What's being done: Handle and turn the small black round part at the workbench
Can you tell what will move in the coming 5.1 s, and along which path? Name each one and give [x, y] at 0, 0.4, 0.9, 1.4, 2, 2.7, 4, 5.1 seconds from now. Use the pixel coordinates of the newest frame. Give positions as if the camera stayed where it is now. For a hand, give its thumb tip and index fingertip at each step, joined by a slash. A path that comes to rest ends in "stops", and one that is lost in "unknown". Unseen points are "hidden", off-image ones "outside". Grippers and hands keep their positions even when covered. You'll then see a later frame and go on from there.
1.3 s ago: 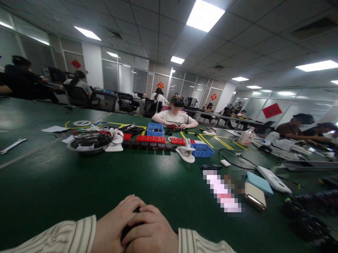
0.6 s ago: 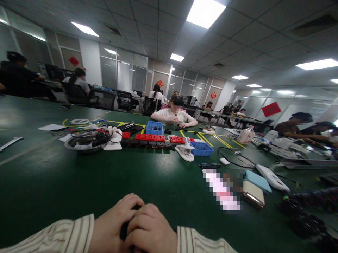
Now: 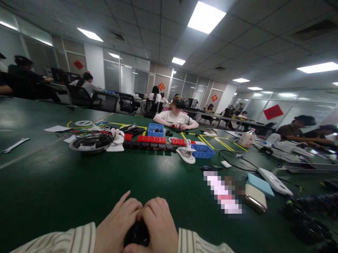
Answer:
small black round part: [137, 234] [128, 236] [138, 237] [126, 240] [137, 233] [137, 236] [129, 236] [127, 240]
left hand: outside/[143, 228] outside/[153, 224] outside/[150, 226] outside/[149, 233] outside/[147, 229] outside/[148, 222] outside/[150, 236] outside/[154, 228]
right hand: outside/[139, 223] outside/[126, 251] outside/[138, 222] outside/[125, 247] outside/[137, 222] outside/[138, 221] outside/[128, 244] outside

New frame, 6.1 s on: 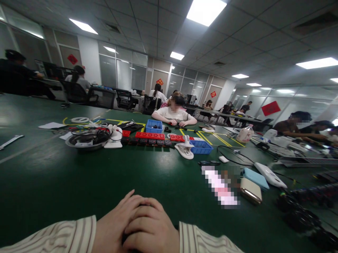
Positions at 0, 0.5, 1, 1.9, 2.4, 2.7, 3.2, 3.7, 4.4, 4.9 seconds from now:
small black round part: [125, 238] [135, 236] [136, 234] [121, 234] [135, 231] [125, 236] [138, 227] [126, 231] [135, 235] [136, 238]
left hand: outside/[153, 214] [136, 252]/[147, 228] outside/[152, 217] unknown
right hand: outside/[124, 245] outside/[131, 228] [128, 245]/[130, 223] [127, 245]/[122, 236] [123, 242]/[132, 223] [134, 252]/[124, 250] outside/[138, 212] [124, 252]/[126, 247] [127, 249]/[129, 233] outside/[130, 222]

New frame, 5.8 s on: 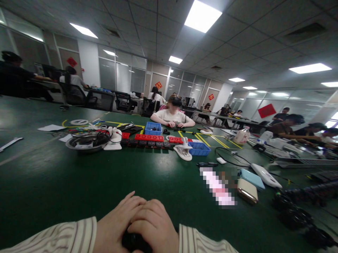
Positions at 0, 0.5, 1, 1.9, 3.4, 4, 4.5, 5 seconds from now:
small black round part: [136, 240] [135, 235] [136, 236] [136, 235] [139, 231] [133, 233] [135, 235] [127, 232]
left hand: outside/[151, 220] [134, 252]/[146, 228] outside/[150, 217] outside/[149, 219] outside/[152, 216] [142, 252]/[144, 226] outside/[151, 221] [136, 251]/[146, 233]
right hand: outside/[125, 232] [121, 248]/[131, 224] outside/[131, 220] outside/[130, 221] unknown

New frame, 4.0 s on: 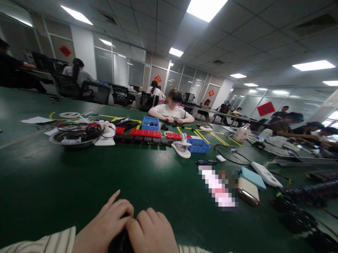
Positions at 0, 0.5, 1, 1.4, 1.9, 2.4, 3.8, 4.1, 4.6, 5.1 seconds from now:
small black round part: [121, 242] [121, 249] [113, 244] [125, 246] [111, 249] [124, 246] [114, 244] [125, 243] outside [123, 250]
left hand: outside/[134, 233] outside/[143, 228] outside/[137, 242] outside/[139, 229] outside/[143, 238] outside/[136, 236] outside/[143, 234] outside/[140, 231] outside/[145, 236] outside/[138, 240]
right hand: [116, 233]/[128, 226] [118, 252]/[118, 237] outside/[113, 251] outside/[124, 229] outside [125, 248]/[126, 232] outside/[112, 243] [121, 252]/[124, 227] outside outside/[118, 241]

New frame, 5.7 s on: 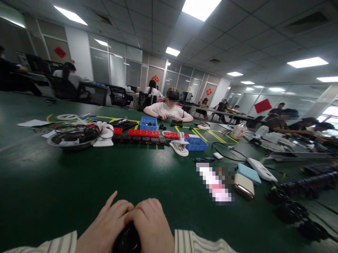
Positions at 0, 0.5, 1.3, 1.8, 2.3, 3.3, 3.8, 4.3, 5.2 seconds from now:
small black round part: [127, 239] [110, 246] [111, 242] [123, 244] [110, 245] [123, 244] [113, 239] [124, 245] [124, 242]
left hand: outside/[135, 228] outside/[142, 227] outside/[145, 227] outside/[135, 234] outside/[143, 224] outside/[138, 227] outside/[140, 234] outside/[135, 230] outside/[133, 232]
right hand: outside/[125, 223] outside/[109, 249] outside outside/[120, 232] outside/[107, 250] [105, 250]/[120, 227] outside outside/[123, 230] outside/[124, 229]

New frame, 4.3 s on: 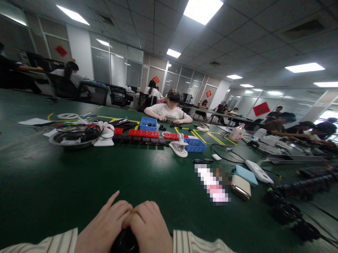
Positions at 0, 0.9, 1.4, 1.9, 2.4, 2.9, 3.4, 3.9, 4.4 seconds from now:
small black round part: [125, 242] [125, 238] [124, 234] [115, 234] [125, 237] [111, 238] [121, 238] stops
left hand: outside/[136, 228] outside/[133, 229] outside/[142, 216] outside/[142, 233] outside/[138, 231] outside/[142, 222] outside/[137, 234] outside/[144, 224] outside/[134, 236]
right hand: outside/[124, 227] outside/[125, 226] [122, 244]/[121, 223] outside/[112, 242] [114, 245]/[124, 226] unknown

